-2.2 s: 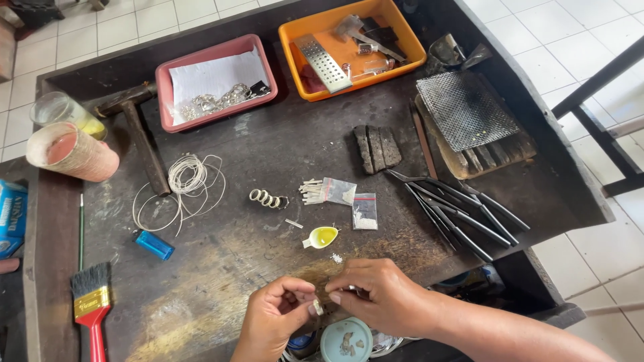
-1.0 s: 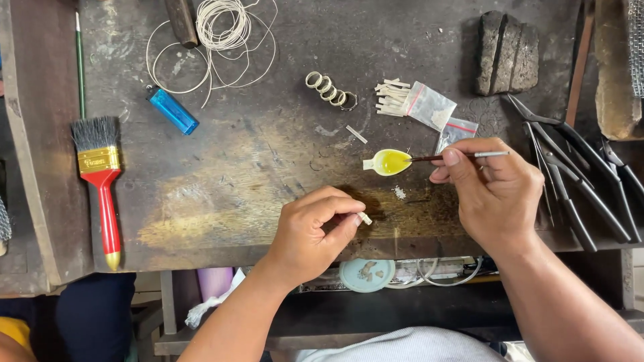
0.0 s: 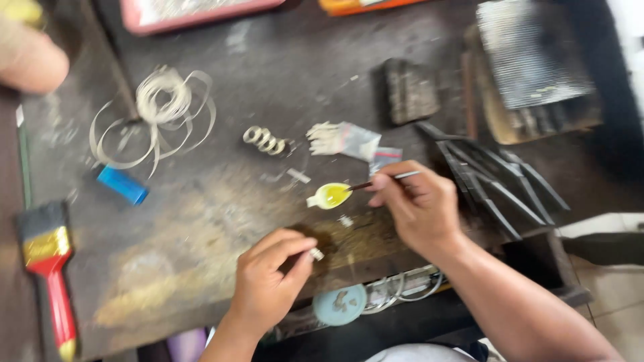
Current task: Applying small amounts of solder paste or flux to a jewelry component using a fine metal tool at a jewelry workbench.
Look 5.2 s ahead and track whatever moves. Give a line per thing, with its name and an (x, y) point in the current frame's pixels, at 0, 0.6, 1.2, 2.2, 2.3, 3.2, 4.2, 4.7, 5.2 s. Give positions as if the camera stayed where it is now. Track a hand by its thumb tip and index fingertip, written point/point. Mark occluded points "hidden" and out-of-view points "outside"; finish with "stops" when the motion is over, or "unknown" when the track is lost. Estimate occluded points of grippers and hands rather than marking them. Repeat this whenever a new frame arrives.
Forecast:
small silver ring: (316, 253) (329, 240) (330, 249) (338, 242) (341, 237) (336, 243) stops
thin brown brush with silver end: (378, 182) (395, 193) (391, 220) (393, 220) (394, 219) (389, 221) (382, 220) stops
left hand: (310, 248)/(315, 244) (322, 238)/(329, 232) (323, 244)/(331, 241) (331, 238)/(340, 232) (335, 236)/(342, 229) (332, 239)/(337, 234) stops
right hand: (378, 176)/(378, 181) (395, 187)/(392, 194) (393, 210)/(390, 218) (396, 208)/(393, 218) (396, 208)/(393, 217) (394, 217)/(388, 219) (385, 220)/(379, 219) stops

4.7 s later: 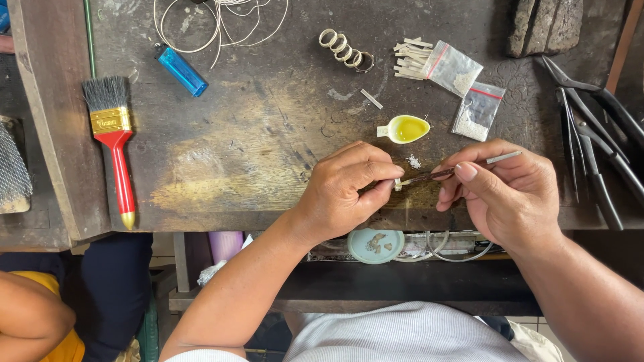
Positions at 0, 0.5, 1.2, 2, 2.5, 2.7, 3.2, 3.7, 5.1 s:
small silver ring: (397, 184) (397, 184) (398, 164) (396, 161) (396, 163) (397, 163) (397, 163) (397, 163) (408, 178)
thin brown brush with silver end: (460, 168) (460, 167) (483, 151) (475, 150) (474, 151) (473, 151) (472, 152) (471, 152) (484, 156)
left hand: (393, 175)/(400, 173) (392, 174)/(400, 174) (396, 170)/(393, 163) (394, 169)/(391, 164) (394, 168)/(392, 162) (393, 167)/(393, 163) (393, 168)/(392, 164) (393, 168)/(392, 165) (401, 181)/(403, 173)
right hand: (460, 167)/(452, 168) (462, 165)/(455, 166) (475, 150)/(474, 146) (466, 148)/(466, 147) (465, 146)/(465, 148) (465, 147)/(464, 149) (464, 147)/(464, 149) (465, 148)/(464, 150) (491, 150)/(487, 153)

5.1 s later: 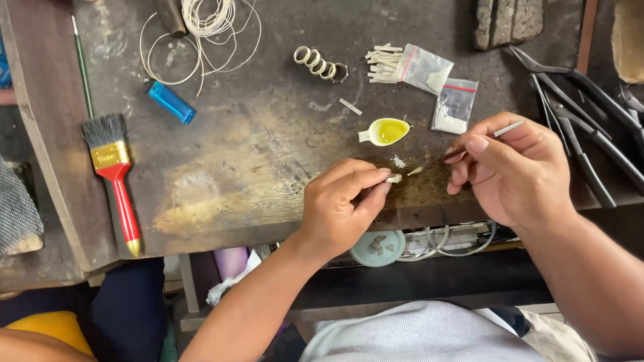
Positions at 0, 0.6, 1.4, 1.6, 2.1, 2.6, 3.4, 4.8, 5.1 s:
thin brown brush with silver end: (464, 149) (450, 161) (449, 164) (449, 164) (464, 154) (458, 157) stops
right hand: (470, 142)/(466, 145) (452, 155)/(448, 160) (450, 166)/(444, 158) (452, 166)/(444, 157) (469, 150)/(465, 152) (461, 155)/(455, 153) stops

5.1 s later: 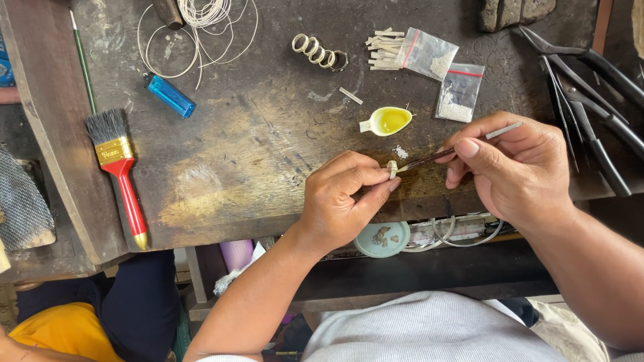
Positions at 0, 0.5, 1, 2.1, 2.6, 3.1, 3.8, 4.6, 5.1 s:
small silver ring: (392, 169) (392, 168) (392, 169) (385, 160) (384, 162) (385, 161) (386, 161) (387, 162) (370, 157)
thin brown brush with silver end: (458, 148) (457, 148) (458, 149) (459, 136) (452, 147) (452, 146) (453, 145) (456, 144) (457, 113)
left hand: (395, 179)/(389, 176) (395, 178)/(389, 176) (395, 179)/(389, 176) (386, 169)/(382, 165) (387, 173)/(381, 170) (388, 171)/(382, 169) (388, 171)/(382, 169) (388, 171)/(383, 167) (368, 164)/(366, 156)
right hand: (460, 144)/(455, 145) (457, 145)/(452, 146) (458, 145)/(453, 145) (449, 130)/(453, 131) (456, 148)/(451, 145) (451, 146)/(446, 142) (453, 145)/(449, 141) (459, 142)/(453, 141) (454, 108)/(455, 108)

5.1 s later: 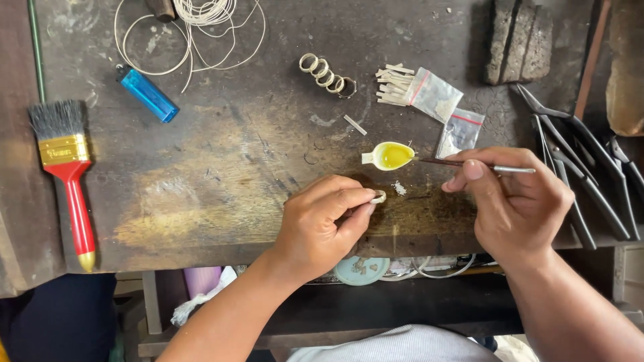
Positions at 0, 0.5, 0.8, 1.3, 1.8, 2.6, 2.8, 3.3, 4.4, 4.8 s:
small silver ring: (377, 197) (376, 197) (377, 206) (379, 218) (380, 219) (375, 196) (374, 195) (376, 196) (387, 200) (386, 200)
thin brown brush with silver end: (470, 165) (454, 162) (465, 163) (448, 199) (443, 199) (451, 195) (445, 196) (443, 195) (457, 197) (457, 197)
left hand: (373, 203)/(374, 196) (369, 200)/(371, 195) (369, 201)/(375, 198) (375, 209)/(386, 206) (374, 209)/(386, 206) (384, 211)/(376, 211) (385, 212)/(376, 211) (387, 212)/(376, 211) (386, 209)/(384, 205) (386, 210)/(384, 206)
right hand: (469, 160)/(467, 159) (454, 157)/(456, 157) (464, 161)/(467, 159) (458, 195)/(448, 197) (451, 196)/(443, 197) (467, 197)/(452, 194) (458, 201)/(447, 193) (455, 199)/(444, 192) (466, 199)/(456, 191) (464, 199)/(454, 191)

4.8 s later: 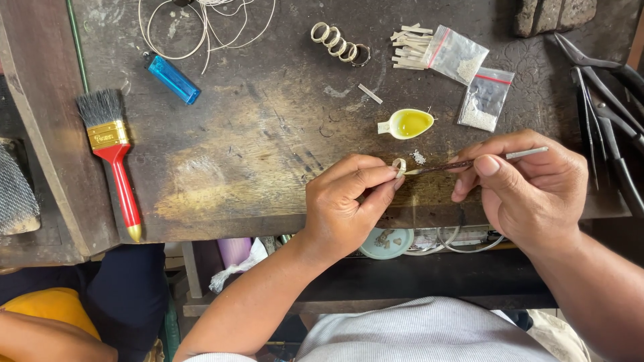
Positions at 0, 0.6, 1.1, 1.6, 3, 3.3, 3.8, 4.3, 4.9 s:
thin brown brush with silver end: (475, 161) (474, 162) (496, 141) (491, 141) (479, 158) (488, 159) (481, 161) stops
right hand: (482, 162)/(473, 155) (482, 164)/(472, 157) (492, 135)/(492, 137) (486, 132)/(487, 137) (486, 154)/(479, 155) (498, 155)/(486, 156) (484, 160)/(476, 156) stops

